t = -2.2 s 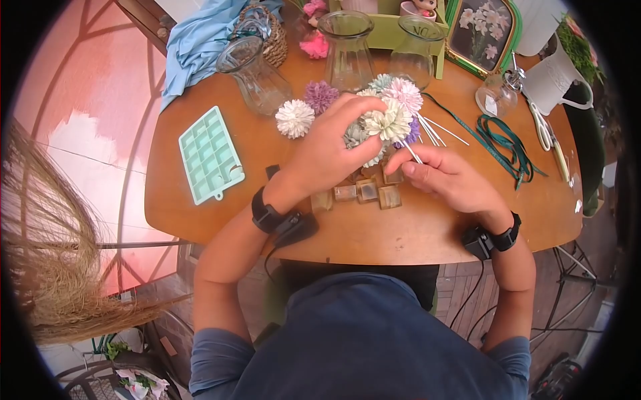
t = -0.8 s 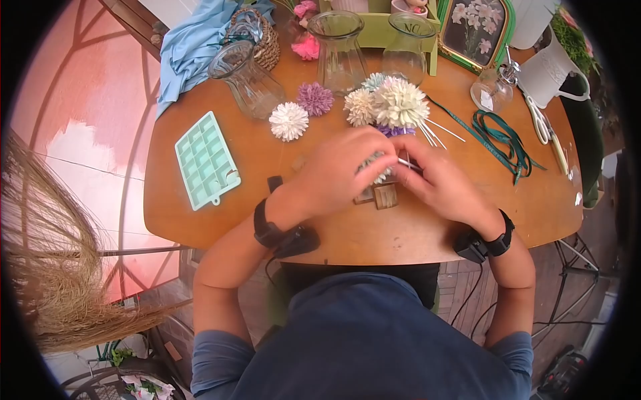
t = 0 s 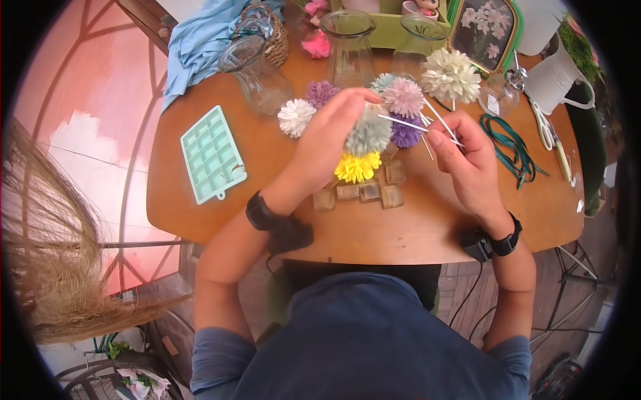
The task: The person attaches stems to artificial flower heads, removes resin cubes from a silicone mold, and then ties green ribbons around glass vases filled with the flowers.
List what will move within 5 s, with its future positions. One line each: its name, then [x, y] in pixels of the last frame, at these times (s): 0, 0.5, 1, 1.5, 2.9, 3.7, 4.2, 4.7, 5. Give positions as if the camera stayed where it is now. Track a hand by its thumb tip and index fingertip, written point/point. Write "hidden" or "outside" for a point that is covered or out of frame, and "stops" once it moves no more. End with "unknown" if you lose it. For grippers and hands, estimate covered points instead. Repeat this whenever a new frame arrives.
large cream flower: [450, 77] [441, 80] [440, 82] [444, 78] [439, 83] [437, 95] [447, 118] [447, 84] [434, 88]
sage green flower: [368, 131] [386, 130] [376, 117] [388, 121] [380, 105] [387, 97] [399, 97] [399, 86] [388, 97]
yellow flower: [358, 166] [360, 173] [351, 160] [353, 171] [358, 159] [355, 151] [375, 152] [366, 136] [369, 139]
white stem sticks: [429, 128] [433, 130] [427, 138] [435, 127] [427, 129] [411, 140] [398, 154] [403, 140] [395, 150]
left hand: [358, 99]/[378, 105] [369, 111]/[395, 132] [358, 103]/[381, 110] [370, 108]/[395, 131] [375, 113]/[370, 106] [345, 94]/[365, 99] [373, 116]/[394, 130] [360, 105]/[380, 111] [360, 108]/[379, 111]
right hand: [429, 140]/[427, 140] [425, 137]/[425, 139] [426, 147]/[426, 145] [430, 134]/[430, 136] [425, 136]/[420, 131] [413, 152]/[388, 150] [398, 165]/[374, 158] [410, 152]/[392, 155] [402, 161]/[391, 164]

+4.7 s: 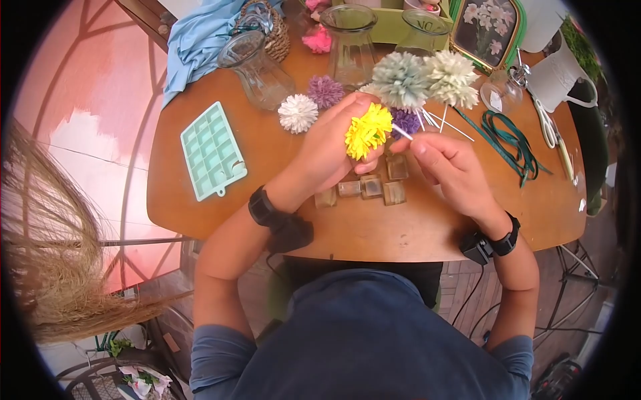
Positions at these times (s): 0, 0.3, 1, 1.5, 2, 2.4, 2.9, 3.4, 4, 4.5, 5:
large cream flower: [451, 79] [437, 83] [416, 92] [415, 89] hidden hidden hidden hidden hidden hidden hidden
sage green flower: [402, 81] [390, 91] [382, 91] [384, 89] [394, 55] [400, 33] [406, 10] stops
yellow flower: [368, 131] [371, 134] [388, 148] [387, 142] [400, 5] outside [443, 17] stops
pale pink flower: [407, 92] [407, 92] [407, 92] [407, 92] [407, 92] [407, 92] [407, 92] [412, 94] [361, 97] [367, 103] [368, 104]
white stem sticks: [406, 135] [398, 146] hidden hidden [440, 66] hidden hidden hidden hidden hidden hidden
white stem sticks: [445, 122] [445, 122] [445, 122] [445, 122] [445, 122] [445, 122] [437, 119] [436, 120] [444, 124] [441, 127] [452, 109]
left hand: [362, 99]/[382, 106] [362, 103]/[381, 106] [392, 131]/[394, 125] [398, 143]/[394, 101] [430, 22]/outside [456, 15]/outside [461, 66]/[453, 27] [408, 103]/[416, 82] [365, 102]/[363, 83] [371, 109]/[369, 90] [371, 110]/[371, 88]
right hand: [413, 148]/[394, 150] [405, 157]/[393, 159] [399, 160]/[395, 164] [409, 159]/[400, 176] [457, 117]/[446, 93] [461, 103]/[461, 93] [453, 129]/[452, 120] [453, 134]/[452, 127] [459, 125]/[457, 123] [459, 131]/[456, 125] [455, 123]/[454, 123]

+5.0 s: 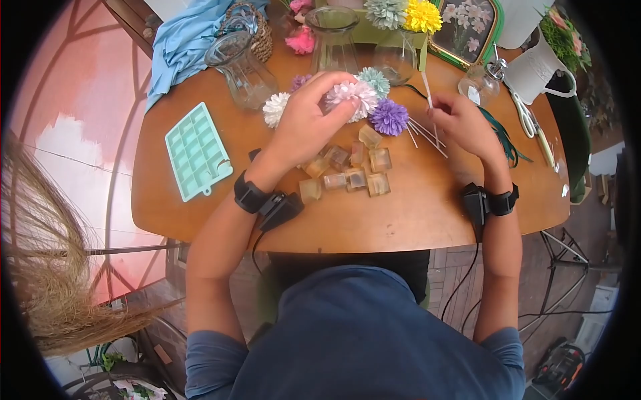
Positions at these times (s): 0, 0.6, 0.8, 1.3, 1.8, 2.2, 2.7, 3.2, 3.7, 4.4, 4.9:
pale pink flower: [351, 99] [352, 100] [354, 100] [352, 100] [355, 102] [358, 105] [355, 104] [362, 106] [381, 119] [426, 82] [457, 65]
white stem sticks: [431, 102] [430, 120] [428, 120] [426, 126] [426, 107] [401, 132] [398, 130] [425, 144] [410, 153] [409, 129] [426, 104]
left hand: [353, 104]/[353, 84] [354, 105]/[354, 85] [355, 105]/[355, 85] [353, 91]/[356, 85] [354, 92]/[355, 89] [358, 95]/[352, 92] [358, 96]/[347, 93] [365, 106]/[352, 99] [376, 125]/[376, 105] [377, 124]/[377, 119] [388, 111]/[389, 101]
right hand: [434, 115]/[434, 115] [434, 122]/[434, 119] [437, 124]/[436, 120] [443, 131]/[444, 126] [437, 120]/[438, 120] [408, 136]/[406, 135] [406, 137]/[404, 135] [401, 136]/[391, 139] [393, 164]/[378, 168] [399, 133]/[397, 127] [425, 111]/[423, 111]

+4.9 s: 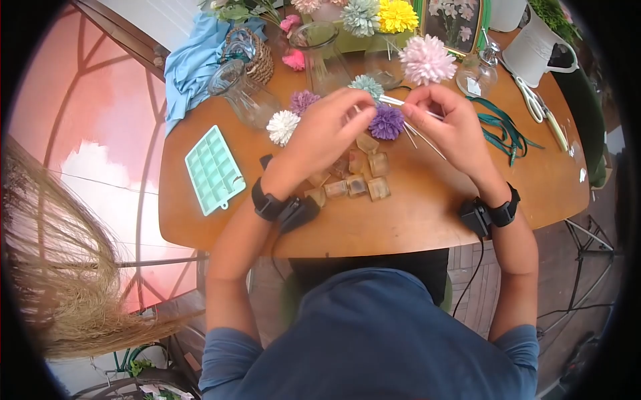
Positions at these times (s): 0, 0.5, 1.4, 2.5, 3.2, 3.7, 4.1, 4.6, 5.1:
pale pink flower: [427, 60] [437, 55] [421, 65] [410, 76] [399, 82] [414, 69] stops
violet flower: [386, 121] [386, 121] [367, 113] [365, 119] [372, 105] [381, 83] stops
small ivory flower: [337, 112] [337, 112] [337, 112] [337, 112] [337, 112] [344, 115] [352, 103] [364, 113] [363, 113]
white stem sticks: [406, 105] [410, 95] [399, 111] [403, 120] [389, 133] [387, 116] stops
left hand: [371, 117]/[373, 107] [375, 107]/[380, 97] [344, 110]/[353, 96] [349, 116]/[356, 106] [341, 106]/[344, 95] [340, 125]/[345, 110] [345, 110]/[344, 95] [354, 120]/[355, 102] [357, 122]/[356, 109]
right hand: [406, 112]/[406, 112] [413, 103]/[415, 104] [404, 117]/[409, 115] [403, 127]/[409, 128] [396, 120]/[396, 129] [398, 119]/[397, 119] stops

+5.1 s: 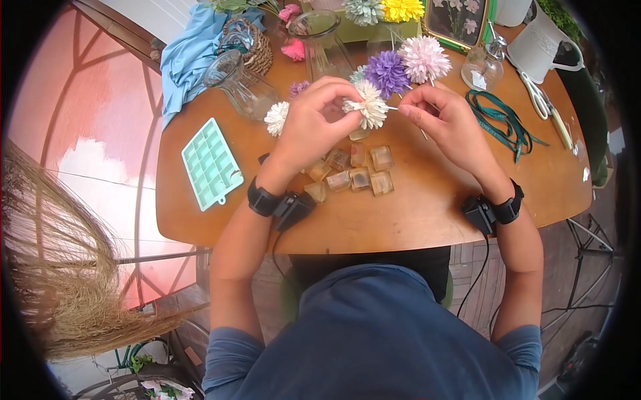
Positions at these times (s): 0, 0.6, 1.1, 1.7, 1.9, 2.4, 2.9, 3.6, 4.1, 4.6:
pale pink flower: [424, 60] [407, 71] [398, 94] [352, 38] [338, 24] outside outside hidden hidden hidden
violet flower: [387, 73] [371, 71] hidden hidden hidden [279, 27] stops
small ivory flower: [367, 104] [372, 103] [377, 119] outside outside [313, 20] stops
light teal flower: [359, 75] [359, 75] [359, 75] [359, 75] [359, 75] [359, 75] [371, 102] [311, 104] [320, 112] [330, 121]
white stem sticks: [395, 109] hidden hidden [305, 9] hidden hidden hidden hidden hidden hidden
white stem sticks: [431, 129] [431, 129] [431, 129] [431, 129] [431, 129] [414, 124] [428, 101] [393, 133] [386, 125] [368, 128]
left hand: [360, 114]/[359, 101] [366, 115]/[363, 99] [388, 117]/[391, 83] outside [326, 6]/outside [371, 74]/[378, 49] [359, 103]/[372, 88] [324, 113]/[321, 89] [334, 122]/[331, 97] [344, 132]/[339, 106]
right hand: [404, 110]/[406, 110] [396, 116]/[399, 121] [392, 136]/[378, 142] [413, 99]/[410, 87] [422, 109]/[427, 95] [439, 123]/[437, 120] [425, 102]/[428, 108] [420, 149]/[424, 146] [424, 140]/[428, 136] [397, 145]/[396, 140]

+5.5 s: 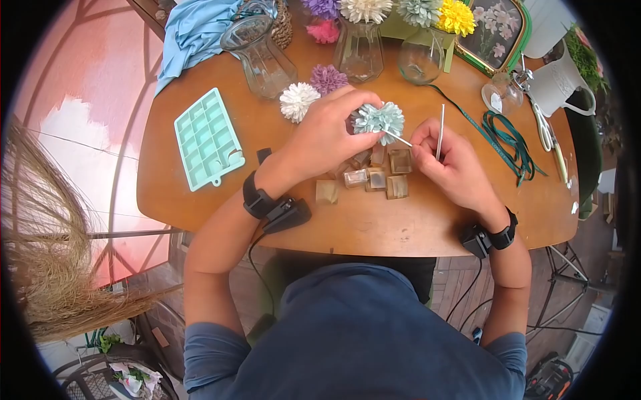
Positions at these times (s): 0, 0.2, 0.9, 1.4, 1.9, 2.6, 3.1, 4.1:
light teal flower: [379, 122] [376, 121] [394, 124] [398, 133] [413, 99] [423, 94] [419, 101] [423, 100]
mauve flower: [329, 80] [329, 80] [329, 80] [329, 80] [335, 85] [368, 99] [379, 107] [385, 110]
white stem sticks: [431, 138] [427, 138] [423, 147] [409, 146] [402, 129] [407, 125] stops
left hand: [376, 134]/[376, 108] [374, 133]/[377, 108] [378, 139]/[389, 112] [389, 144]/[396, 130] [341, 99]/[343, 76] [352, 95]/[356, 89] [364, 102]/[367, 95] [373, 114]/[370, 103]
right hand: [415, 153]/[416, 152] [411, 152]/[411, 148] [407, 150]/[387, 158] [401, 165]/[383, 164] [410, 139]/[414, 139] [416, 133]/[418, 138] [416, 135]/[416, 148] [418, 130]/[418, 146]

